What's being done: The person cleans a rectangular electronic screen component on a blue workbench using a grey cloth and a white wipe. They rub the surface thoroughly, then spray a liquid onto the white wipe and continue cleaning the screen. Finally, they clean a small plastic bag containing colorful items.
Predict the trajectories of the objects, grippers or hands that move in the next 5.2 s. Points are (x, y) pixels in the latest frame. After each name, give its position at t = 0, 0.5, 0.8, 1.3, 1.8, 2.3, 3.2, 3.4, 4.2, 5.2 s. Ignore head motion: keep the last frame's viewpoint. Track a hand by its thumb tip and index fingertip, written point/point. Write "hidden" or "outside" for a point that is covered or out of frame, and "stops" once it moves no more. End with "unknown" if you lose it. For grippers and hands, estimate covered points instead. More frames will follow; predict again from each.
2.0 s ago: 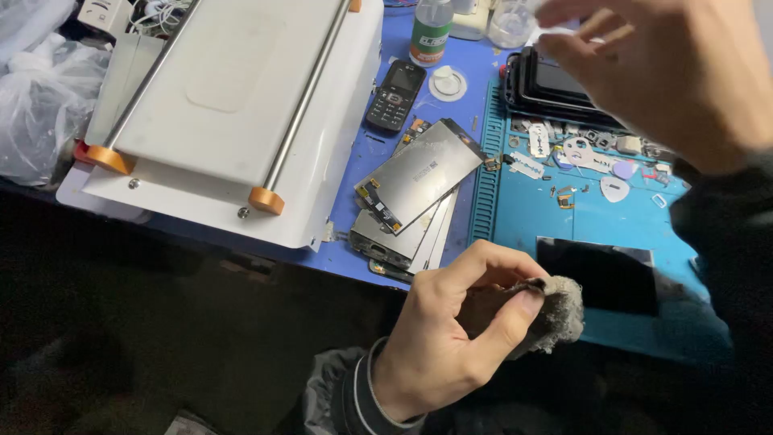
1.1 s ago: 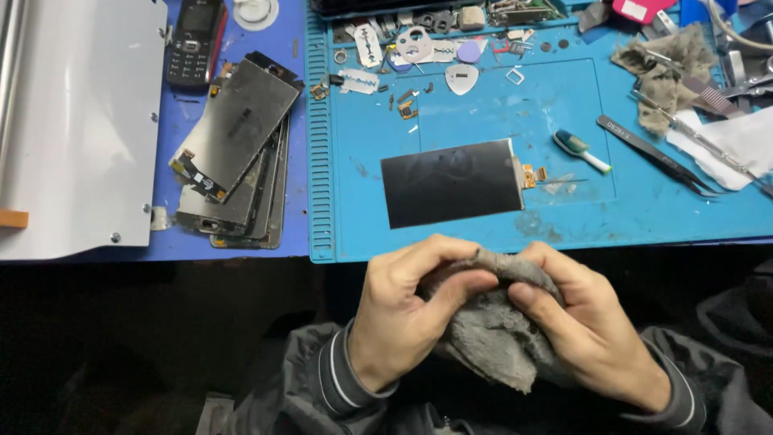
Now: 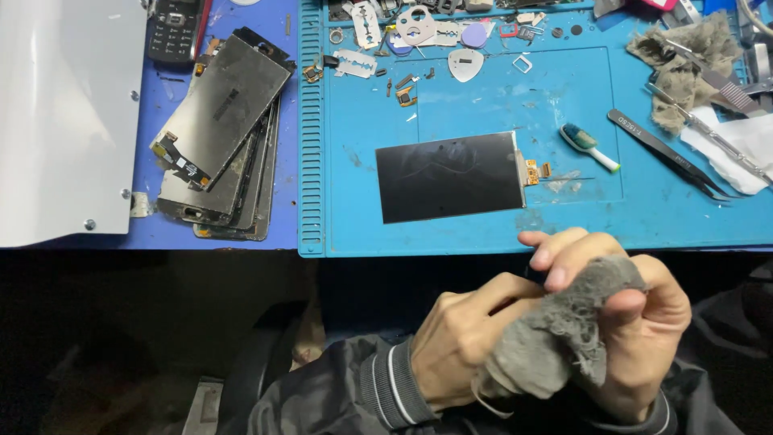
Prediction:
grey cloth: (558, 329) (550, 329) (575, 208) (506, 139) (511, 160) (500, 217) (467, 202) (475, 167) (404, 210) (432, 249)
left hand: (539, 332)/(549, 305) (518, 332)/(488, 325) (461, 206)/(436, 117) (451, 215)/(387, 90) (451, 223)/(395, 102) (450, 221)/(391, 97) (449, 219)/(388, 89) (453, 237)/(388, 94) (445, 262)/(357, 116) (448, 254)/(356, 114)
right hand: (635, 303)/(592, 297) (520, 339)/(531, 321) (584, 233)/(592, 191) (528, 155)/(516, 154) (526, 191)/(518, 168) (525, 265)/(494, 214) (491, 240)/(480, 217) (492, 203)/(500, 199) (415, 252)/(415, 222) (457, 284)/(431, 268)

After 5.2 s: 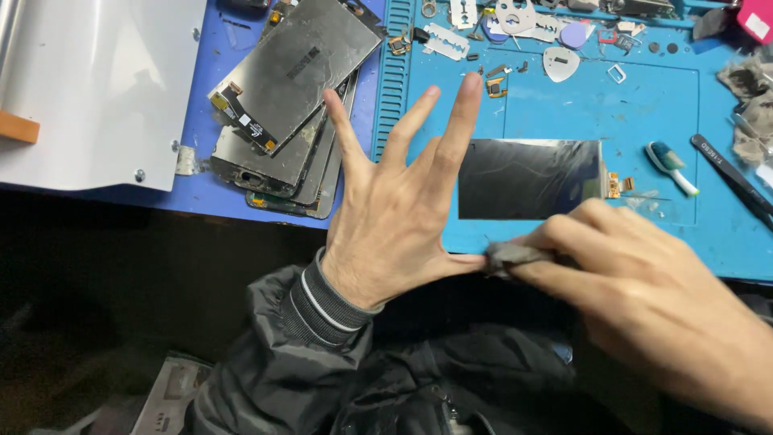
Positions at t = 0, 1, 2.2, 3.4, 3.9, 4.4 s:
grey cloth: (512, 257) (548, 222) (606, 229) (484, 159) (539, 154) (575, 156)
left hand: (533, 265)/(476, 102) (537, 275)/(477, 102) (532, 284)/(468, 117) (522, 276)/(467, 103) (516, 283)/(468, 109) (519, 281)/(479, 110)
right hand: (543, 298)/(507, 276) (591, 275)/(561, 232) (629, 276)/(603, 239) (494, 182)/(492, 174) (554, 187)/(549, 165) (587, 187)/(588, 178)

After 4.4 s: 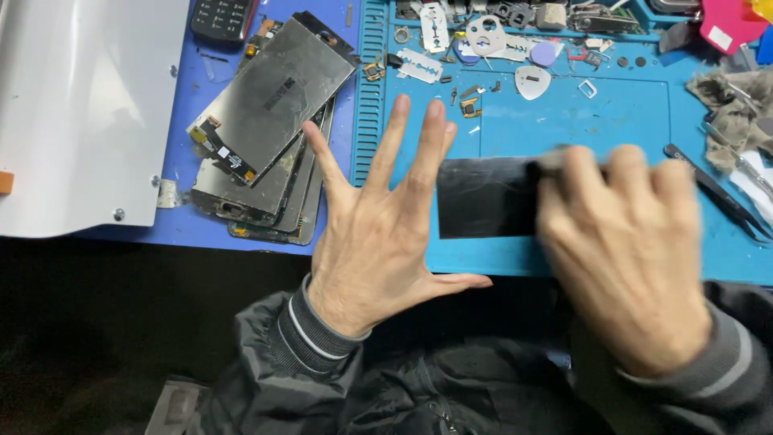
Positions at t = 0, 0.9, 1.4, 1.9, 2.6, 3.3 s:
grey cloth: (551, 162) (638, 150) hidden hidden outside outside
white wipe: (752, 185) (752, 185) (752, 185) (752, 185) outside (491, 213)
left hand: (501, 289)/(447, 124) (528, 311)/(465, 128) (454, 230)/(434, 205) (468, 286)/(466, 272) (692, 348)/(697, 310) (571, 272)/(567, 204)
right hand: (559, 194)/(560, 184) (687, 169)/(665, 165) unknown

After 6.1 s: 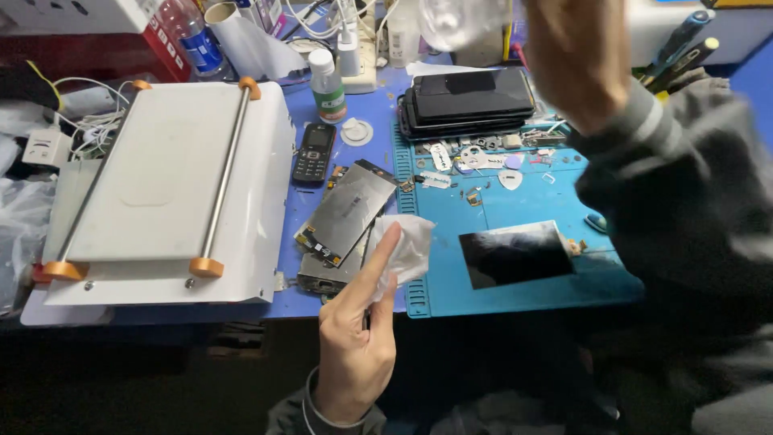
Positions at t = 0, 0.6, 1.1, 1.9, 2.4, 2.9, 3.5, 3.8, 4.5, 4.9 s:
white wipe: (402, 251) (435, 256) (408, 257) (403, 271) (479, 258) (615, 251) (544, 260) (529, 254) (543, 271) (541, 252)
clear spray bottle: hidden (500, 347) (531, 216) (410, 55) (405, 69) hidden hidden hidden hidden hidden
left hand: (394, 283)/(394, 234) (426, 288)/(415, 236) (412, 283)/(395, 229) (403, 282)/(399, 243) (512, 321)/(459, 233) (504, 308)/(452, 223) (508, 299)/(450, 216) (517, 322)/(461, 226) (518, 321)/(459, 228) (512, 312)/(461, 230)

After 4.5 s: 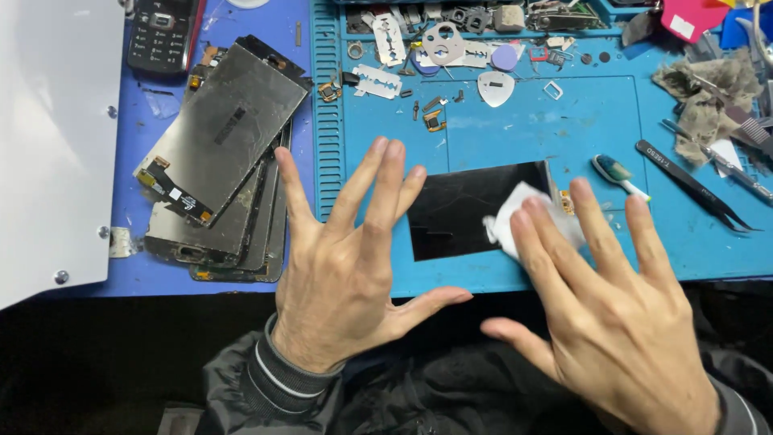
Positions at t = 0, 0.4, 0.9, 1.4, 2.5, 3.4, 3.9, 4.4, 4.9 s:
white wipe: (529, 221) (532, 192) (535, 197) (518, 184) (478, 229) (488, 186) (436, 229) (430, 248) (427, 250)
left hand: (481, 294)/(401, 162) (474, 285)/(404, 163) (462, 284)/(405, 163) (458, 294)/(403, 167) (467, 324)/(385, 155) (398, 229)/(374, 164) (344, 237)/(361, 168) (344, 237)/(362, 164) (334, 225)/(348, 161)
right hand: (480, 328)/(517, 214) (500, 272)/(524, 183) (505, 268)/(525, 188) (485, 271)/(506, 176) (465, 324)/(458, 229) (471, 268)/(471, 184) (431, 314)/(416, 224) (426, 347)/(404, 246) (422, 352)/(404, 245)

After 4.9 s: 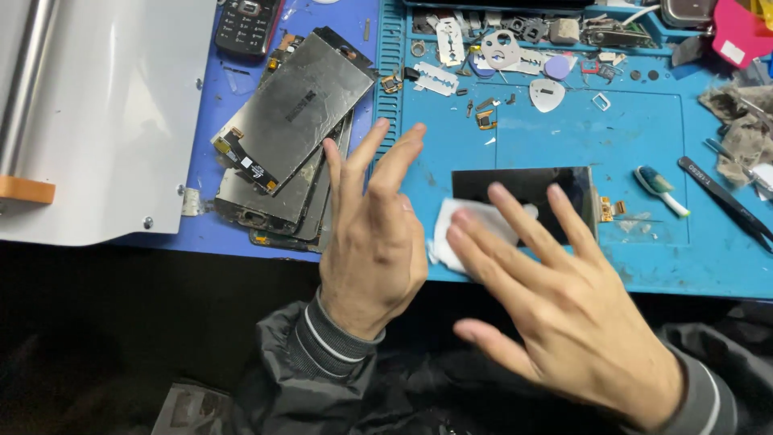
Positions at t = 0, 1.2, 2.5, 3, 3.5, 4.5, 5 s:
white wipe: (473, 237) (550, 244) (508, 233) (533, 196) (545, 181) (553, 215) (610, 182)
left hand: (389, 205)/(413, 146) (406, 201)/(414, 151) (417, 217)/(452, 157) (414, 220)/(438, 155) (397, 219)/(427, 159) (421, 207)/(438, 163) (423, 210)/(438, 160)
right hand: (458, 331)/(452, 230) (539, 319)/(530, 231) (476, 321)/(487, 227) (489, 274)/(521, 186) (504, 253)/(521, 171) (502, 288)/(534, 207) (550, 233)/(592, 172)

